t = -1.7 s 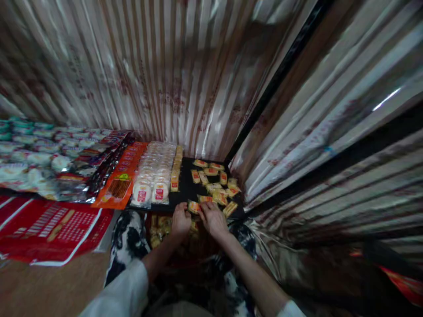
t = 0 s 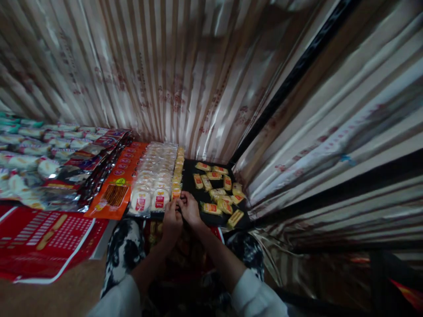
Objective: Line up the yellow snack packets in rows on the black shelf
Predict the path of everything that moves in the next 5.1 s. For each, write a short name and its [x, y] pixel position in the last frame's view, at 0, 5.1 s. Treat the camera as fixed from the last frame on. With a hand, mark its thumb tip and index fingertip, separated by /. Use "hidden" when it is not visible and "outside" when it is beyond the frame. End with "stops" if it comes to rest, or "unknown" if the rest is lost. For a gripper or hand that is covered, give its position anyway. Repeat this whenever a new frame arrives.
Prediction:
left hand: [176, 213]/[179, 199] [195, 166]/[196, 163]
right hand: [179, 200]/[179, 195] [199, 164]/[197, 162]

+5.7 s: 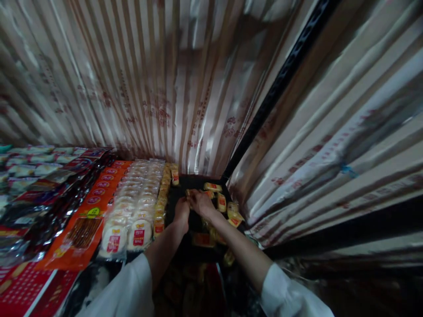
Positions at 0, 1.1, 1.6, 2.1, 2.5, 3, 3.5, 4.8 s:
yellow snack packet: [192, 195] [178, 182] [176, 180] [175, 183] stops
yellow snack packet: [209, 194] [209, 194] [209, 194] [209, 194] [202, 198] [188, 199] [182, 206] [183, 230]
right hand: [189, 198]/[190, 194] [179, 187]/[179, 181] [178, 186]/[180, 177] [188, 187]/[186, 180] [206, 199]/[198, 196] [192, 204]/[196, 196] [195, 214]/[193, 209] [187, 231]/[190, 223]

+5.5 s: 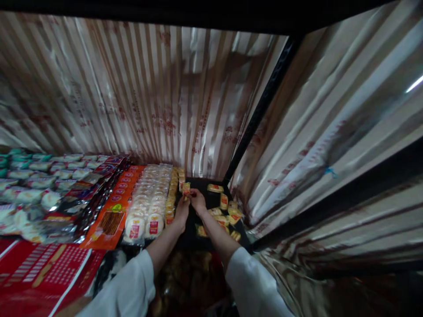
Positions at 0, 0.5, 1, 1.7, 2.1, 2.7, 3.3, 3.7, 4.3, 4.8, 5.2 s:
yellow snack packet: [215, 188] [215, 188] [213, 186] [202, 184] [186, 192] [182, 190] [181, 190] [180, 194] stops
yellow snack packet: [202, 231] [202, 231] [202, 231] [202, 231] [202, 231] [202, 231] [202, 231] [202, 231] [200, 232] [194, 221] [185, 200]
left hand: [188, 200]/[186, 194] [188, 194]/[188, 190] [189, 199]/[190, 196] [192, 203]/[194, 201] [190, 202]/[191, 197] [187, 200]/[188, 195] [185, 200]/[183, 195] [188, 215]/[190, 210] [191, 235]/[195, 230] [188, 224]/[193, 213] [189, 222]/[188, 209]
right hand: [188, 195]/[188, 192] [186, 194]/[185, 189] [214, 189]/[211, 183] [205, 188]/[206, 186] [188, 197]/[186, 194] [185, 196]/[184, 188] [183, 196]/[183, 187] [197, 207]/[194, 203] [204, 228]/[199, 224] [194, 222]/[192, 216] [187, 206]/[188, 202]

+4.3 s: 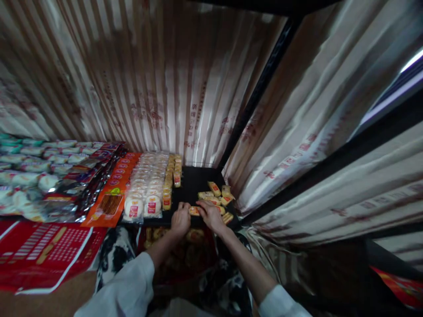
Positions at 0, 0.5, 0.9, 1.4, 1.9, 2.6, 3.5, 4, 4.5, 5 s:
yellow snack packet: [195, 210] [189, 201] [181, 183] [177, 180] [179, 182] [179, 182] [179, 182] hidden hidden hidden
yellow snack packet: hidden [215, 209] [215, 209] [215, 209] [215, 209] [210, 209] [188, 192] [179, 185] stops
yellow snack packet: hidden [209, 198] [209, 198] [209, 198] [209, 198] [209, 198] [209, 198] [209, 198] [209, 198] [200, 194]
left hand: [186, 213]/[191, 209] [184, 203]/[189, 194] [185, 202]/[184, 192] [181, 193]/[179, 187] [186, 200]/[187, 194] [208, 214]/[208, 208] [185, 198]/[188, 190] [181, 207]/[181, 190] [181, 204]/[180, 190] [188, 212]/[189, 198]
right hand: [199, 208]/[194, 204] [190, 202]/[188, 198] [184, 189]/[184, 186] [180, 186]/[180, 182] [191, 191]/[189, 186] [216, 210]/[212, 206] [189, 197]/[189, 193] [182, 188]/[182, 185] [180, 189]/[180, 183] [205, 198]/[203, 191]

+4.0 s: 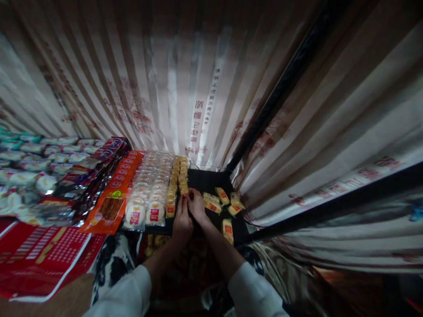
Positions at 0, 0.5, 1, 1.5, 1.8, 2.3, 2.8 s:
yellow snack packet: [213, 207] [213, 207] [208, 203] [193, 203] [183, 195] stops
left hand: [186, 217]/[186, 197] [186, 212]/[185, 197] [193, 222]/[195, 206] [189, 223]/[192, 203] [187, 218]/[186, 199] [183, 217]/[186, 200] [186, 221]/[188, 205]
right hand: [187, 194]/[187, 191] [186, 195]/[185, 189] [212, 207]/[211, 198] [195, 205]/[194, 201] [186, 200]/[185, 195] [185, 201]/[184, 192] [194, 191]/[192, 185]

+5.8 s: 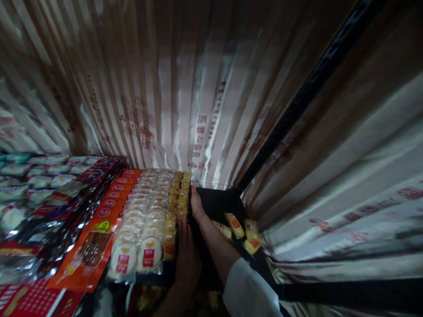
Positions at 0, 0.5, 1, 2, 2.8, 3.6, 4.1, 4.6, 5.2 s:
yellow snack packet: [169, 249] [169, 249] [169, 249] [169, 249] [168, 247] [170, 229] stops
left hand: [189, 246]/[188, 226] [189, 246]/[188, 225] [189, 246]/[187, 224] [188, 248]/[188, 224] [176, 279]/[177, 256] [178, 261]/[177, 240] [180, 257]/[180, 236] [181, 258]/[178, 238] [177, 258]/[175, 239]

